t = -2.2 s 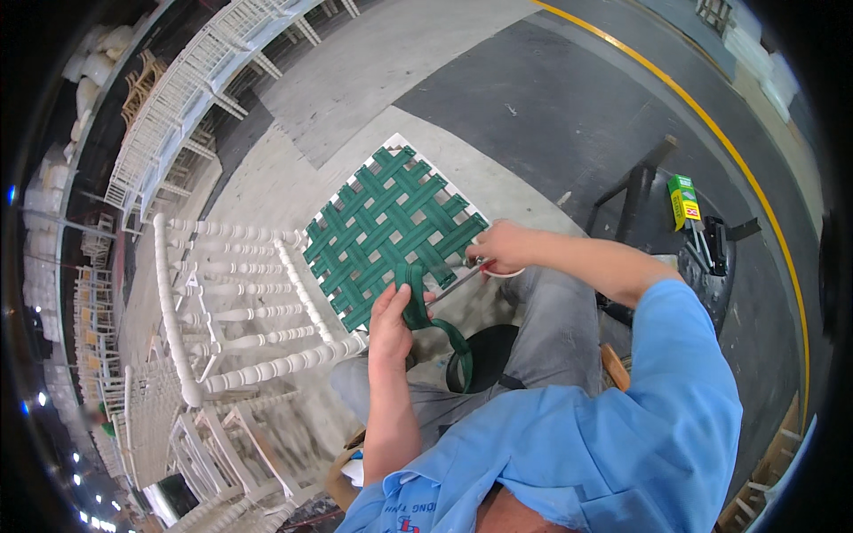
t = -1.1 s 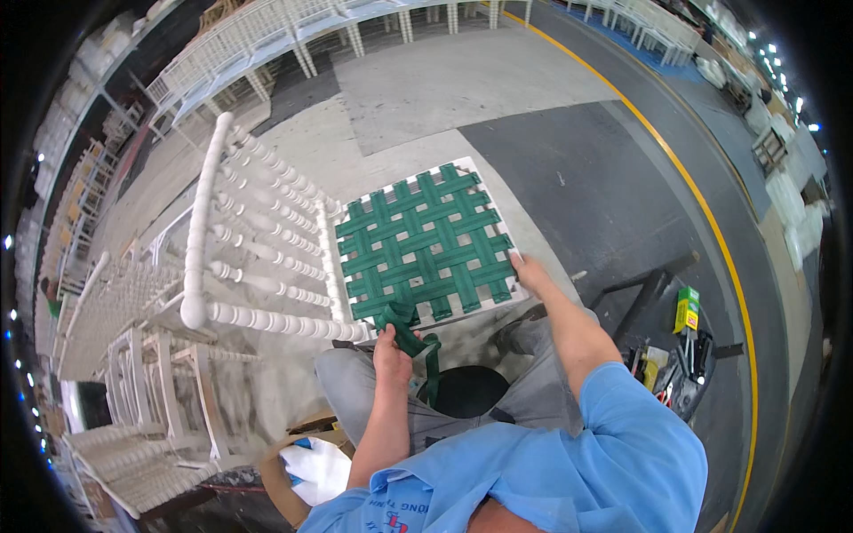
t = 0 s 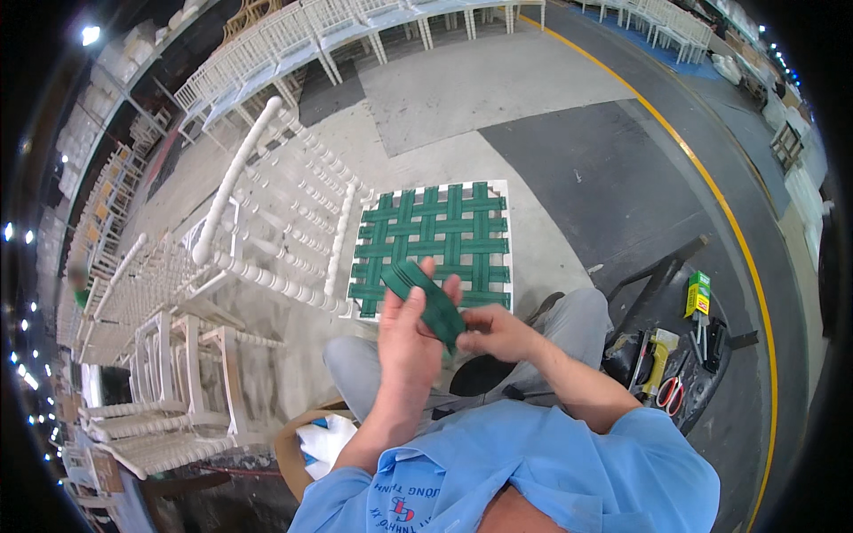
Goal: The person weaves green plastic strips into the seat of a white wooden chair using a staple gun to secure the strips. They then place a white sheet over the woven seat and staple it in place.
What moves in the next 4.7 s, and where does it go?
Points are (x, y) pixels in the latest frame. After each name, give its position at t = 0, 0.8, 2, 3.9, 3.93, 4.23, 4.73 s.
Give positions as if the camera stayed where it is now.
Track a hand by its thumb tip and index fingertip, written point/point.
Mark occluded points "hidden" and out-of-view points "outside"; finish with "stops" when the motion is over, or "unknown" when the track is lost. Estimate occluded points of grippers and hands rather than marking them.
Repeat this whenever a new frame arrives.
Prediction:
long green webbing strip: (429, 300) (478, 286) (438, 269) (449, 280) (446, 280) (441, 282) (438, 278)
left hand: (412, 289)/(411, 265) (428, 250)/(424, 250) (416, 249)/(415, 256) (399, 242)/(399, 251) (400, 243)/(400, 252) (384, 240)/(383, 249) (394, 242)/(387, 234)
right hand: (461, 332)/(449, 325) (516, 316)/(516, 323) (435, 249)/(426, 265) (404, 233)/(400, 216) (397, 229)/(394, 214) (389, 234)/(386, 226) (395, 231)/(393, 227)

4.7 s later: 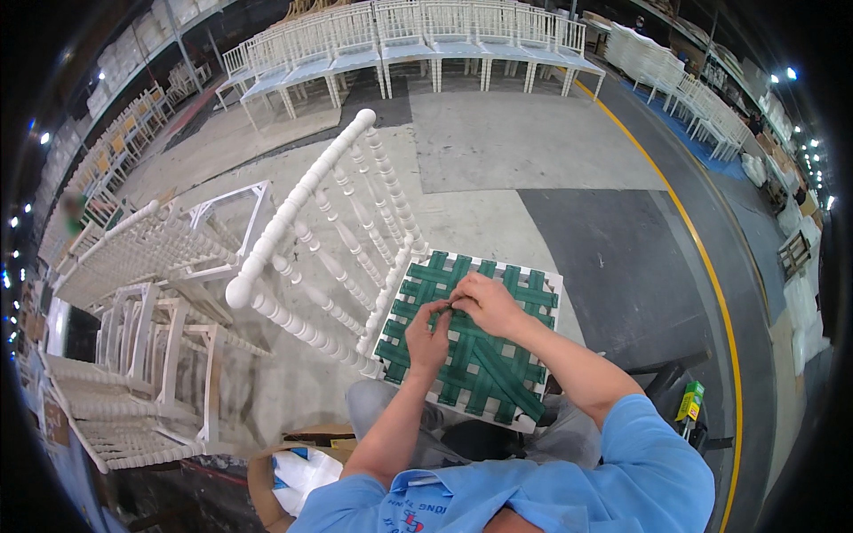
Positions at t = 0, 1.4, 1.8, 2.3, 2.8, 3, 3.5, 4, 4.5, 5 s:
yellow pneumatic staple gun: (655, 445) (655, 445) (655, 445) (650, 432) (467, 256) (446, 257) (441, 261) (434, 265) (444, 265) (440, 260)
left hand: (448, 312)/(443, 301) (433, 285)/(427, 270) (435, 286)/(426, 271) (431, 288)/(422, 270) (437, 286)/(427, 268) (439, 286)/(429, 268) (438, 287)/(429, 270) (432, 283)/(432, 282) stops
right hand: (457, 304)/(455, 299) (474, 255)/(476, 246) (669, 428)/(672, 434) (642, 444)/(654, 418) (456, 250)/(462, 251) (430, 250)/(437, 254) (427, 256)/(434, 261) stops

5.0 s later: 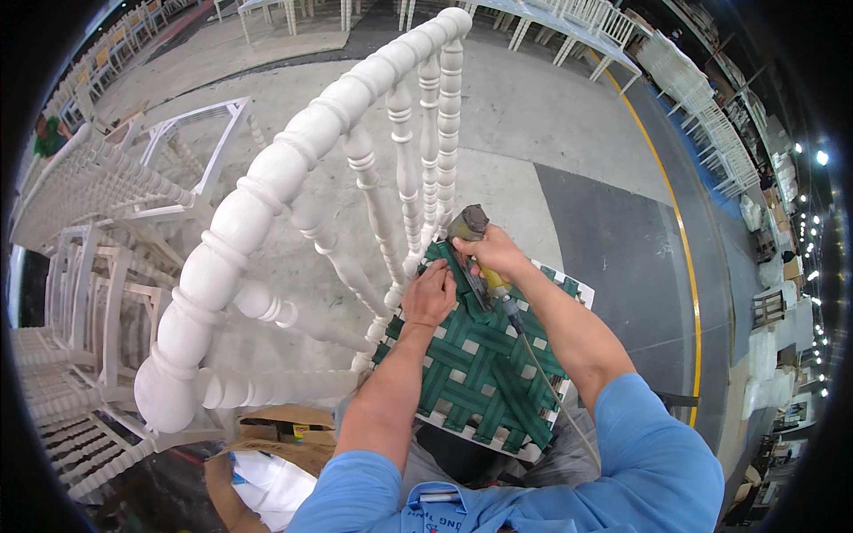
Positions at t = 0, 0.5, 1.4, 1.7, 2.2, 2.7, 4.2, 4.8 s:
white wooden chair with green woven seat: (397, 293) (397, 293) (412, 301) (420, 303) (421, 295) stops
long green webbing strip: (512, 389) (513, 396) (513, 396) (519, 398) (522, 450) (521, 437) (488, 393) (499, 391)
yellow pneumatic staple gun: (478, 253) (647, 365) (619, 495) stops
left hand: (450, 271)/(449, 270) (441, 265)/(439, 257) (496, 425)/(497, 423) (499, 420)/(501, 415) (477, 433)/(470, 428) (530, 449)/(537, 459) (448, 372)/(431, 378) (509, 419)/(487, 423)
right hand: (452, 242)/(460, 245) (645, 346)/(642, 341) (638, 444)/(641, 440) (520, 436)/(530, 421) (523, 477)/(515, 485) (526, 403)/(507, 409) (489, 428)/(488, 431) (491, 427)/(490, 422)

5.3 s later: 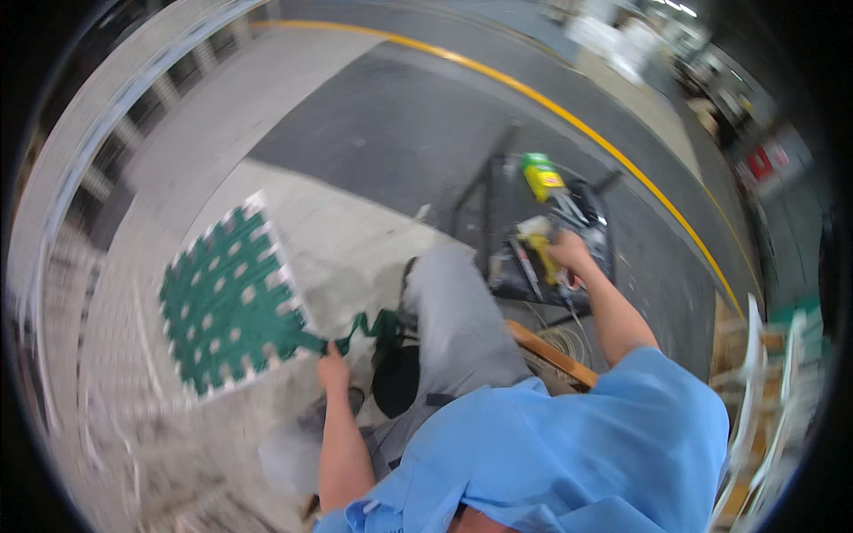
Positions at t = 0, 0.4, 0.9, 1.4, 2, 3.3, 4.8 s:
long green webbing strip: (313, 342) (303, 335) (306, 328) (301, 328) (300, 331) (298, 360) (295, 359)
red and white handled scissors: (573, 277) (573, 277) hidden hidden hidden hidden (588, 264)
yellow pneumatic staple gun: (537, 249) (535, 234) (318, 320) (310, 331) (307, 323) (311, 335) (522, 256)
left hand: (330, 336)/(336, 354) (330, 339)/(334, 357) (334, 337)/(341, 352) (336, 338)/(346, 349) (338, 340)/(343, 348) (261, 326)/(274, 322) (262, 335)/(275, 334)
right hand: (544, 247)/(555, 243) (523, 243)/(520, 221) (296, 325)/(303, 322) (289, 340)/(299, 335) (287, 329)/(295, 325) (292, 344)/(303, 336) (583, 269)/(584, 251)

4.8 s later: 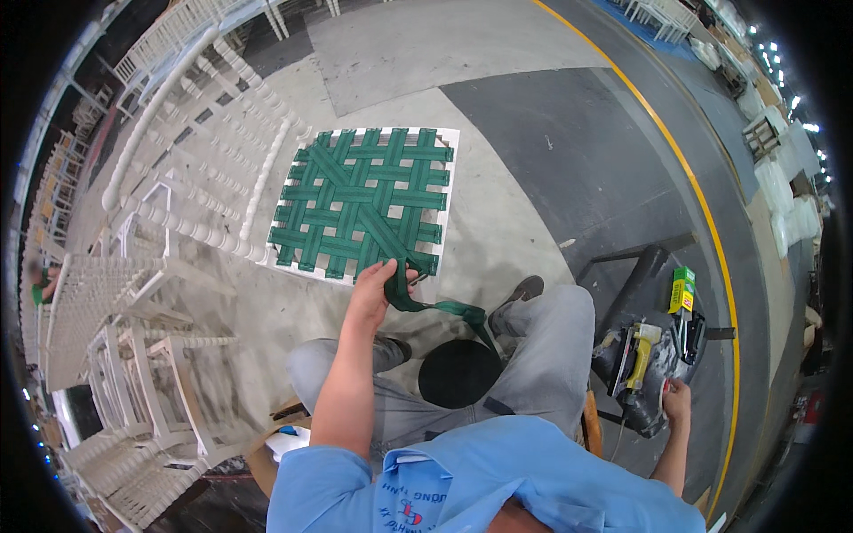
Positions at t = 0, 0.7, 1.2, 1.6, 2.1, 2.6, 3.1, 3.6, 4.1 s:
white wooden chair with green woven seat: (296, 189) (296, 189) (296, 189) (296, 189) (282, 186) (299, 174) (319, 181) (385, 191) (375, 212)
long green webbing strip: (404, 296) (398, 287) (456, 303) (466, 318) (428, 330) (410, 278) (403, 290) (438, 343) (435, 334)
red and white handled scissors: (665, 389) (455, 273) (512, 256) (641, 377) (626, 366) stops
left hand: (393, 257)/(404, 264) (397, 257)/(409, 267) (446, 308)/(450, 319) (450, 306)/(443, 305) (369, 303)/(365, 303) (351, 278)/(356, 272) (329, 297)/(334, 290) (420, 320)/(429, 316) (429, 330)/(432, 314)
right hand: (659, 390)/(668, 376) (455, 280)/(437, 259) (498, 267)/(503, 231) (642, 379)/(658, 377) (643, 310)/(650, 304) (423, 172)/(428, 170) (417, 229)/(424, 220) (464, 273)/(472, 261) (464, 286)/(470, 268)

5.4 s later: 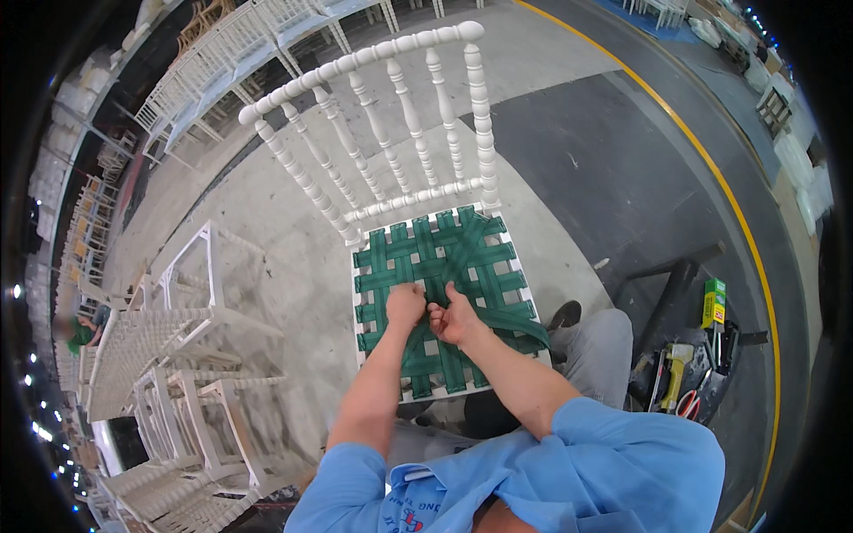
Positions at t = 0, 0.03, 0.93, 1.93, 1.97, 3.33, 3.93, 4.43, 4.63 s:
white wooden chair with green woven seat: (426, 237) (426, 237) (422, 229) (408, 241) stops
long green webbing strip: (496, 320) (497, 313) (470, 301) (467, 339) (461, 346) (474, 323) (470, 317) (473, 319) (481, 332)
left hand: (424, 287)/(421, 291) (423, 286)/(422, 292) (336, 268)/(338, 269) (382, 297)/(393, 290) (386, 297)/(397, 289) (445, 321)/(448, 311) (374, 274)/(361, 259) (381, 272)/(377, 263) (380, 273)/(377, 268)
right hand: (448, 276)/(432, 301) (451, 271)/(432, 294) (510, 306)/(521, 288) (424, 310)/(415, 294) (419, 304)/(411, 288) (423, 292)/(424, 289) (373, 252)/(374, 251) (371, 248)/(371, 238) (402, 249)/(405, 241)

